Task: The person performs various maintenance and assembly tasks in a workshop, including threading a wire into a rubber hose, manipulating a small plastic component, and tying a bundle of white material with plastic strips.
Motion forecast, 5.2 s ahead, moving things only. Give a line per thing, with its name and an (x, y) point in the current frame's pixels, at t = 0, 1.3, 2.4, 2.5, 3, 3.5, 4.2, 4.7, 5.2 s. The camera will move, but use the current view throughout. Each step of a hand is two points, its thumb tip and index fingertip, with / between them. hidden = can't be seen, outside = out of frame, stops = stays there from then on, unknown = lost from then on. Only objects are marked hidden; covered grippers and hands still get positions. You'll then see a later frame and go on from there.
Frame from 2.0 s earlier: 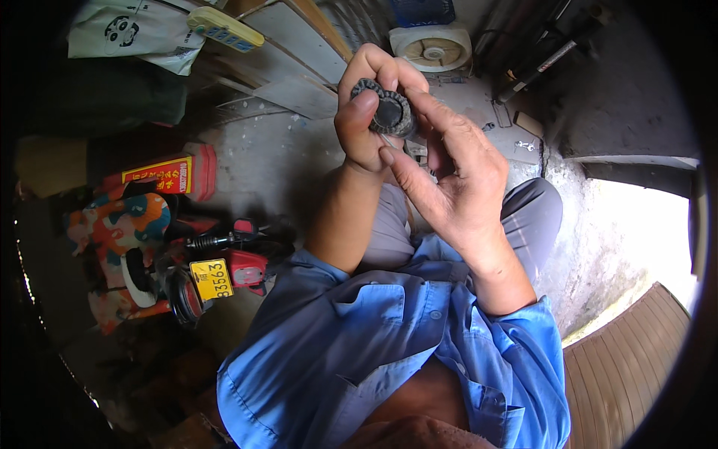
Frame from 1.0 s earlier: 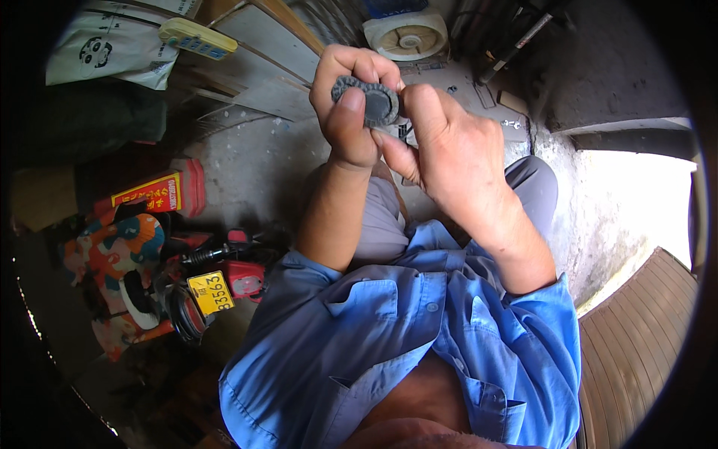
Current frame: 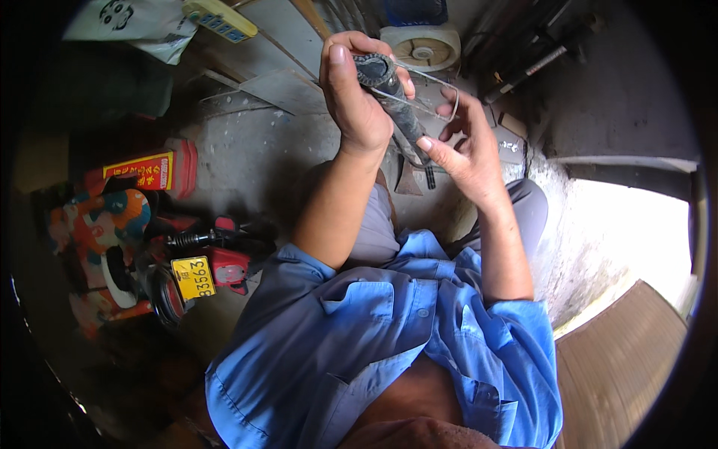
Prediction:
black bicycle floor pump: (404, 118) (401, 79) (423, 81) (450, 101) (573, 125) (589, 83) (564, 74) (569, 130) (575, 118)
left hand: (323, 50)/(367, 46) (269, 34)/(295, 14) (292, 28)/(276, 12) (296, 31)/(272, 23) (455, 88)/(431, 40) (448, 63)/(448, 36) (447, 86)/(440, 64) (473, 119)/(472, 101) (473, 173)/(480, 146)
right hand: (423, 140)/(447, 103) (462, 151)/(464, 138) (487, 155)/(480, 135) (510, 155)/(507, 133) (638, 147)/(621, 117) unknown

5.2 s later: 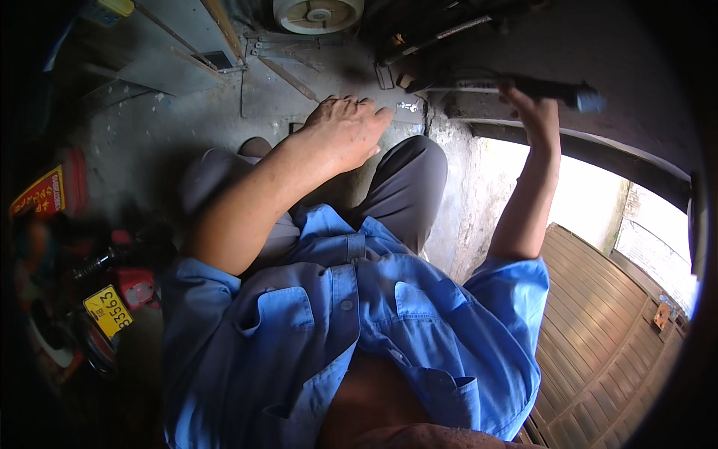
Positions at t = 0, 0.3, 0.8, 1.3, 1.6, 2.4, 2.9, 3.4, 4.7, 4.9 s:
black bicycle floor pump: (494, 86) (483, 53) (469, 44) (465, 35) (474, 39) (461, 38) stops
left hand: (375, 144)/(383, 114) (360, 162)/(363, 135) (336, 175)/(342, 142) (333, 179)/(341, 145) (337, 179)/(344, 149) (321, 188)/(321, 160) (270, 196)/(263, 153) (263, 185)/(258, 145) (280, 173)/(281, 148) (281, 178)/(281, 154)
right hand: (506, 84)/(511, 77) (481, 44)/(488, 43) (477, 32)/(479, 35) (476, 25)/(482, 20) (482, 40)/(487, 33) (335, 100)/(343, 76) (280, 68)/(287, 41) (272, 70)/(282, 40) (318, 101)/(324, 86) (315, 97)/(324, 82)

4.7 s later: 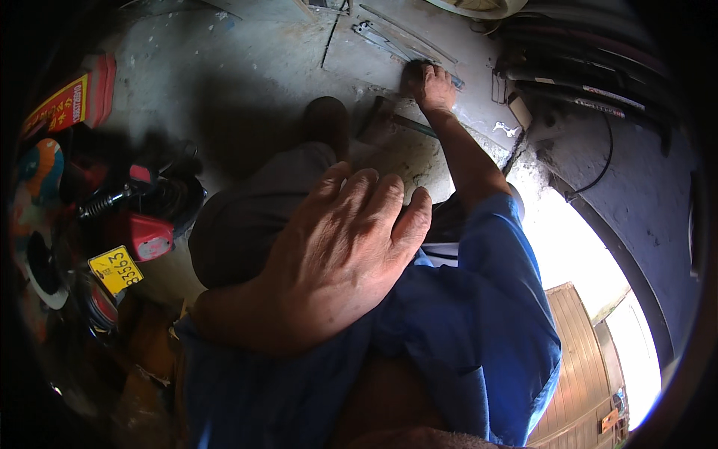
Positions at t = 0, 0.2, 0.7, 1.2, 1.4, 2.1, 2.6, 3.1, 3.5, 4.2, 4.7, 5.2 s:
narrow metal strip with end hole: (404, 48) (404, 48) (405, 38) (429, 25) (426, 17) (418, 12) stops
flat galvanized metal strip: (398, 47) (398, 47) (398, 47) (398, 47) (398, 47) (398, 47) (408, 47) (414, 29) (433, 16) stops
flat galvanized metal strip: hidden hidden hidden hidden hidden hidden hidden (386, 36) (386, 36) (386, 36) (399, 47) (410, 33)
left hand: (400, 228)/(412, 196) (397, 230)/(406, 199) (389, 252)/(409, 195) (378, 233)/(386, 201) (374, 237)/(383, 199) (373, 239)/(388, 187) (373, 226)/(382, 189) (364, 237)/(380, 191) (365, 236)/(378, 188) (360, 243)/(374, 190) (363, 246)/(378, 195) (366, 240)/(373, 204)
right hand: (414, 79)/(426, 65) (411, 73)/(426, 60) (423, 54)/(423, 55) (449, 33)/(445, 38) (453, 26)/(448, 25) (384, 51)/(388, 39) (381, 51)/(384, 43) (426, 25)/(426, 19) (407, 51)/(409, 45) (406, 50)/(411, 43) (410, 54)/(416, 47) (427, 43)/(430, 37)

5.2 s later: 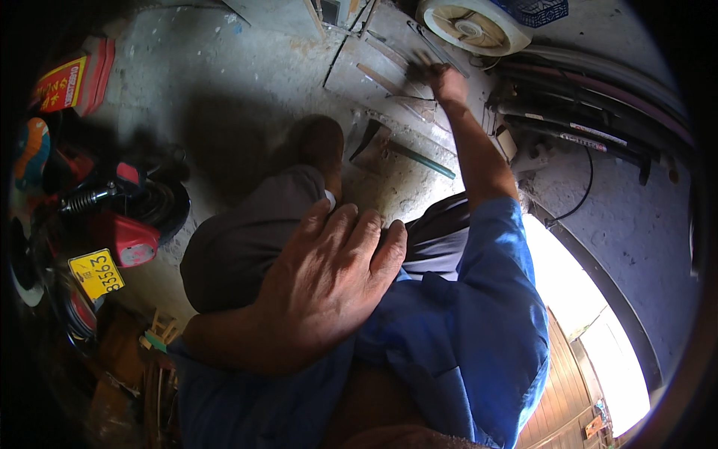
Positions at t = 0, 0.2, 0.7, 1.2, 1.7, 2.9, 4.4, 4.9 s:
flat galvanized metal strip: (413, 62) (436, 42) (427, 49) (424, 53) (434, 47) (433, 52) stops
thin dark metal blade: (398, 53) (398, 53) (398, 53) (398, 53) (398, 53) (412, 60) hidden hidden
left hand: (382, 262)/(391, 228) (377, 274)/(396, 226) (376, 275)/(399, 225) (366, 266)/(382, 219) (369, 265)/(380, 213) (376, 277)/(395, 224) (389, 289)/(413, 240) (386, 280)/(409, 238)
right hand: (427, 73)/(430, 67) (446, 57)/(450, 51) (425, 95)/(430, 87) (430, 60)/(423, 49) (448, 66)/(450, 61) (426, 82)/(435, 71) (404, 100)/(405, 92) (403, 103)/(411, 94)

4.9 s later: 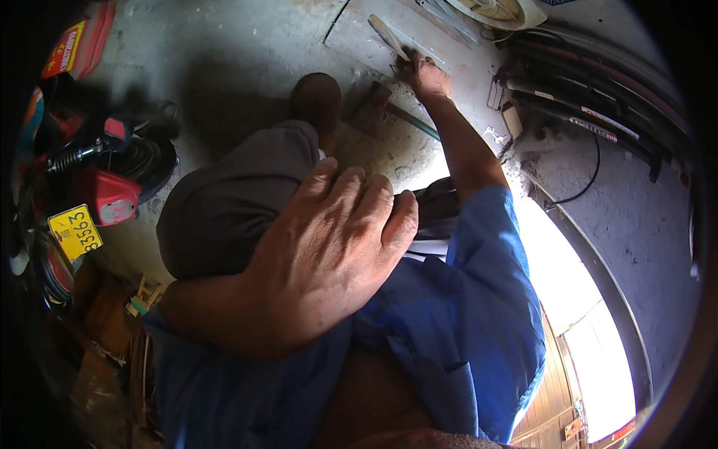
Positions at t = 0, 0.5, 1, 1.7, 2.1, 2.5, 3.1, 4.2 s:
long rusty flat file: (393, 42) (392, 40) (393, 44) (393, 47) (403, 27) (437, 38) stops
thin dark metal blade: hidden (401, 41) (403, 43) (404, 50) (426, 33) (423, 36) (421, 53) (431, 59)
right hand: (407, 69)/(416, 61) (409, 65)/(419, 58) (411, 64)/(416, 49) (402, 76)/(419, 66) (427, 54)/(440, 46) (428, 62)/(443, 53) (426, 72)/(435, 69) (435, 59)/(427, 57)

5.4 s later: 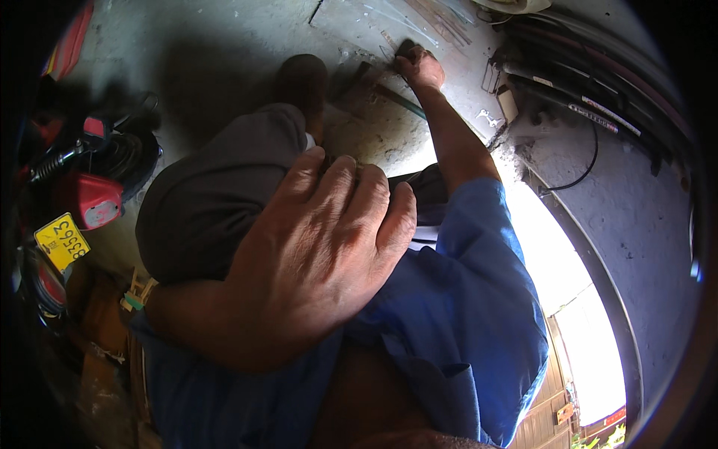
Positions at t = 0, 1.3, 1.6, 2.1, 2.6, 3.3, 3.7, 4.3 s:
green-handled hatchet: (383, 93) (383, 93) (383, 93) (383, 93) (383, 93) (388, 95) (394, 101) (440, 164)
white plastic zip ties: (404, 28) (414, 34) (463, 53) (521, 120) (411, 38) (356, 141) (652, 222) (512, 78)
small pointed file with blue handle: (418, 89) (418, 89) (418, 89) (418, 89) (406, 54) (440, 31) stops
left hand: (372, 230)/(395, 186) (362, 225)/(389, 165) (381, 139)/(366, 76) unknown
right hand: (399, 55)/(411, 52) (417, 46)/(421, 43) (454, 45)/(435, 45) (435, 50)/(434, 43) (424, 75)/(422, 68) (398, 105)/(409, 91) (404, 125)/(408, 121) (421, 181)/(429, 192)

